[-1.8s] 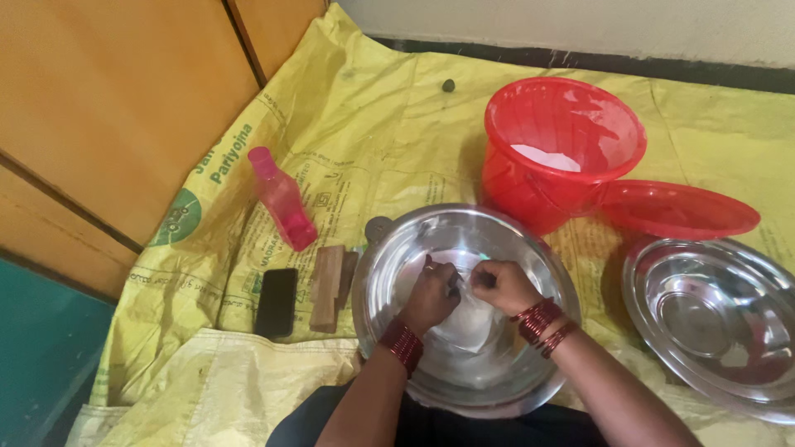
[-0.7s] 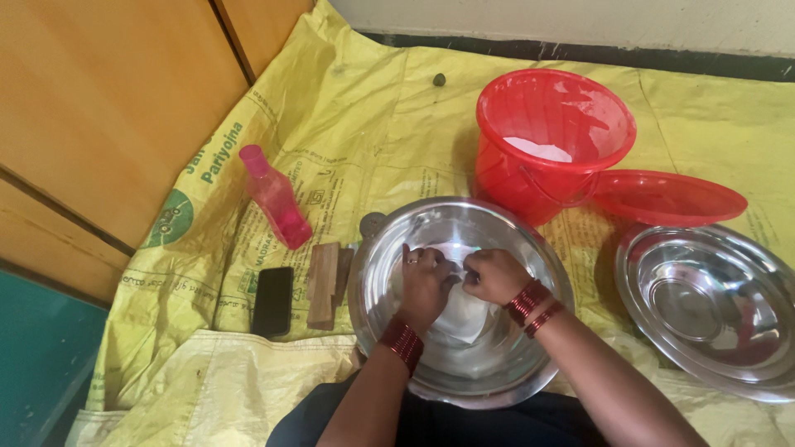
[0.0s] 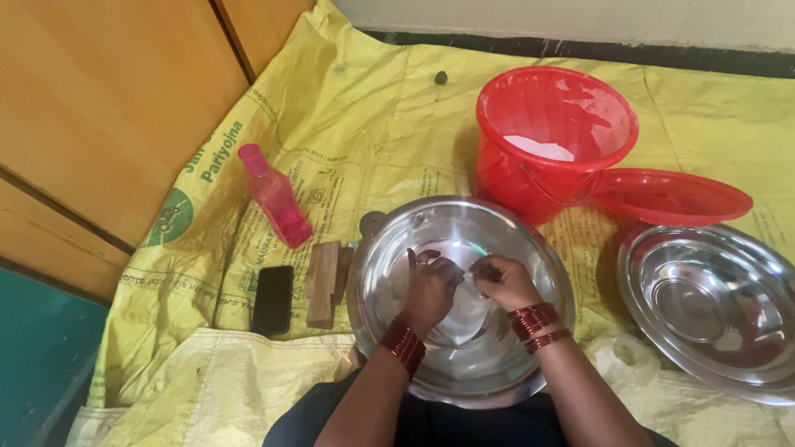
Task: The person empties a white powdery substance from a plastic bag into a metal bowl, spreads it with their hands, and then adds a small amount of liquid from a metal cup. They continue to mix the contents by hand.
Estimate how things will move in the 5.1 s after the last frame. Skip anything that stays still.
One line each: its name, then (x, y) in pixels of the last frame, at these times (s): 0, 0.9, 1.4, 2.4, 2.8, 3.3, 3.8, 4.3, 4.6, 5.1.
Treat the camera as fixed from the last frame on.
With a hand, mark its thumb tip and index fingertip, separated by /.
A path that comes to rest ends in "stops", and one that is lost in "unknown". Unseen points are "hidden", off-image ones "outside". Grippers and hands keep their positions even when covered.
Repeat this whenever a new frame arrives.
clear plastic bag of white powder: (465, 308) (467, 306) (464, 303) (473, 295) (477, 290) (479, 290) (474, 291) (481, 291) (478, 286) (472, 284)
left hand: (457, 280)/(458, 277) (457, 281)/(458, 280) (453, 278)/(456, 277) (451, 273)/(460, 268) (451, 285)/(458, 289) (455, 297)/(461, 305) (450, 287)/(443, 292) (447, 277)/(466, 255) (467, 284)/(459, 293) (431, 272)/(439, 263)
right hand: (477, 279)/(472, 272) (488, 263)/(487, 266) (480, 277)/(479, 265) (495, 271)/(505, 265) (507, 256)/(498, 247) (500, 277)/(509, 279) (503, 298)/(489, 246) (509, 263)/(502, 193) (504, 235)/(511, 231) (527, 231)/(538, 232)

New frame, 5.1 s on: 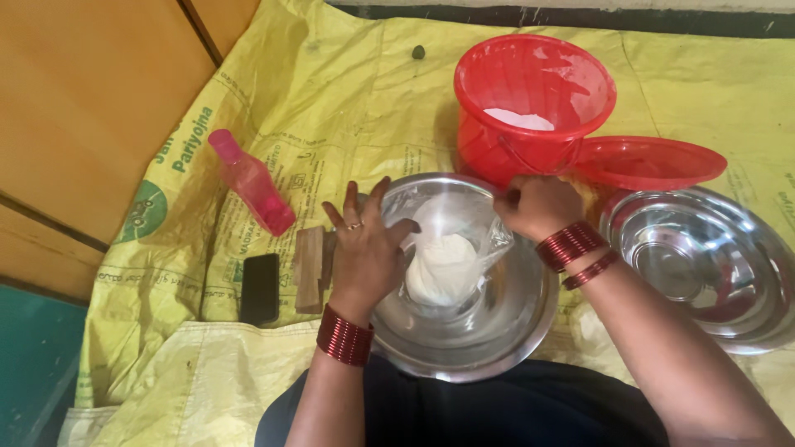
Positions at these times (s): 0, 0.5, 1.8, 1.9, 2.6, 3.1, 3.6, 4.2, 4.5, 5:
clear plastic bag of white powder: (447, 256) (446, 250) (443, 245) (443, 245) (443, 245) (443, 245) (433, 256) (457, 253) (440, 231) (363, 209)
left hand: (404, 247)/(412, 236) (409, 245)/(405, 247) (359, 223)/(343, 168) (364, 224)/(344, 168) (357, 229)/(315, 185) (345, 228)/(302, 192) (369, 243)/(324, 205) (386, 248)/(352, 228) (389, 253)/(370, 241) (340, 278)/(362, 236)
right hand: (499, 199)/(510, 200) (507, 231)/(517, 227) (611, 217)/(625, 199) (608, 210)/(620, 193) (557, 98)/(541, 109) (557, 123)/(572, 134) (401, 238)/(450, 257) (471, 187)/(485, 206) (448, 135)/(460, 168) (367, 58)/(385, 110)

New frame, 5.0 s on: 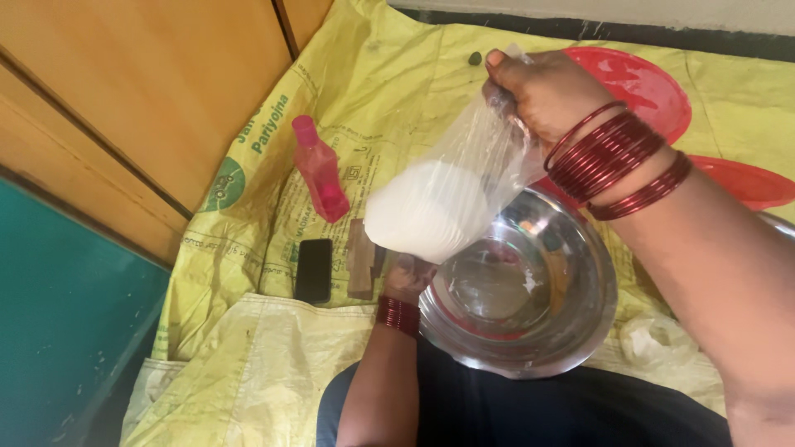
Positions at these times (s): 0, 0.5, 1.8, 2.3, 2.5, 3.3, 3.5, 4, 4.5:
clear plastic bag of white powder: (445, 196) (456, 214) (467, 234) (465, 232) (461, 231) (457, 227) (454, 226) (457, 224) (460, 220)
left hand: (400, 261)/(420, 225) (425, 238)/(407, 204) (443, 239)/(435, 211) (440, 234)/(426, 203) (437, 231)/(422, 197) (436, 226)/(420, 191) stops
right hand: (489, 56)/(494, 104) (542, 132)/(533, 149) (543, 207)/(541, 215) (538, 212)/(538, 222) (537, 206)/(538, 218) (531, 212)/(533, 218) (527, 207)/(526, 218) (537, 205)/(533, 205) (539, 200)/(537, 193)

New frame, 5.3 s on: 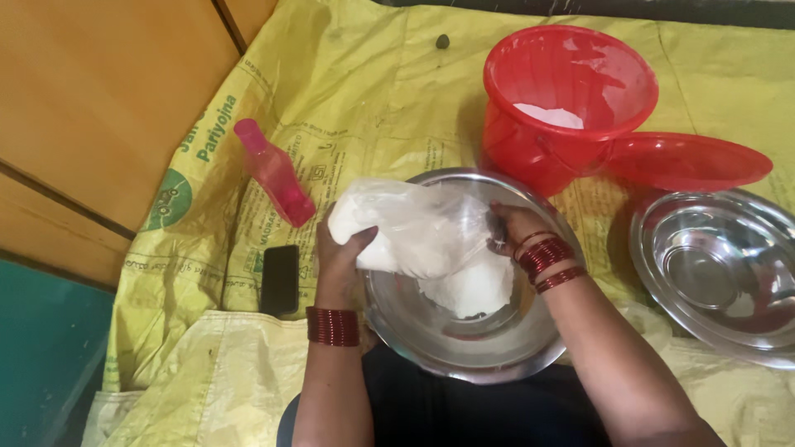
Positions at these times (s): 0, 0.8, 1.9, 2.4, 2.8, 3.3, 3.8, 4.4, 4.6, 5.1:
clear plastic bag of white powder: (410, 227) (415, 227) (411, 232) (418, 236) (421, 243) (453, 251) (451, 270) (420, 242) (416, 238) (439, 237)
left hand: (372, 230)/(352, 197) (372, 227)/(358, 197) (378, 231)/(366, 215) (383, 243)/(368, 232) (400, 266)/(379, 224) (454, 239)/(446, 231) (437, 230)/(430, 226) (382, 219)/(367, 212) (380, 218)/(362, 211) (416, 214)/(408, 209)
right hand: (496, 206)/(494, 210) (503, 199)/(500, 194) (474, 190)/(470, 192) (460, 186)/(455, 193) (445, 194)/(443, 206) (477, 203)/(473, 214) (497, 282)/(496, 284) (481, 207)/(482, 215) (491, 188)/(486, 196) (513, 194)/(513, 198)

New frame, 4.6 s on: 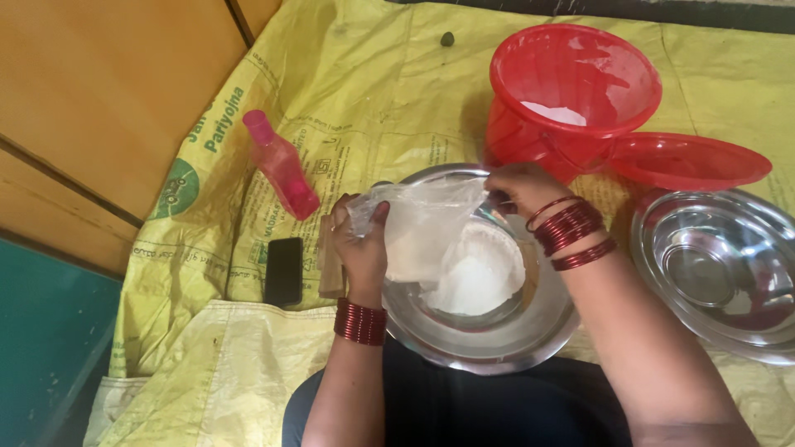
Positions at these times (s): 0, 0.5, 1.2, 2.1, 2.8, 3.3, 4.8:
clear plastic bag of white powder: (420, 227) (442, 227) (446, 223) (435, 219) (548, 196) (729, 179) (634, 243)
left hand: (386, 206)/(368, 199) (422, 203)/(413, 197) (422, 202)/(414, 201) (411, 193)/(401, 188) (422, 205)/(386, 169) (378, 196)/(351, 180) (401, 219)/(374, 207)
right hand: (493, 180)/(489, 188) (515, 187)/(515, 191) (516, 221)/(520, 195) (472, 200)/(483, 173) (610, 150)/(625, 129) outside (557, 223)/(567, 212)

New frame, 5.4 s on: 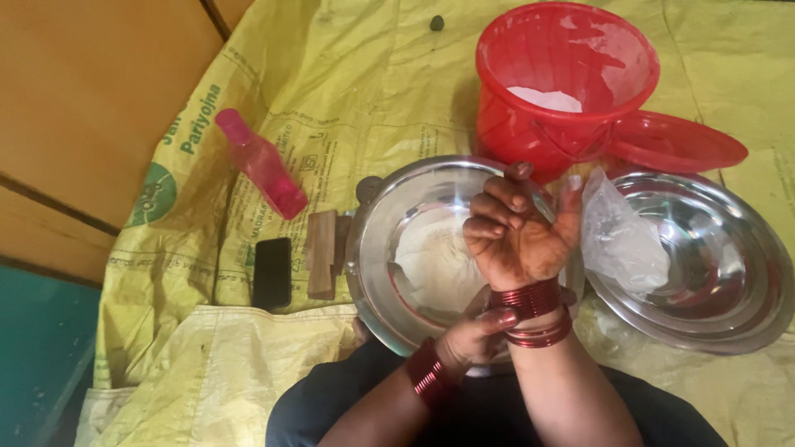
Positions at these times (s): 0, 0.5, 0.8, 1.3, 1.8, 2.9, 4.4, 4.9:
left hand: (506, 317)/(536, 283) (560, 326)/(548, 283) (531, 292)/(520, 270) (363, 212)/(365, 202) (365, 203)/(370, 196) (366, 265)/(354, 224) (388, 272)/(361, 249) (353, 278)/(346, 274)
right hand: (579, 182)/(528, 177) (475, 193)/(474, 191) (482, 204)/(481, 196) (444, 264)/(450, 244) (486, 272)/(479, 261) (476, 294)/(474, 250) (484, 273)/(489, 266) (482, 272)/(501, 244)

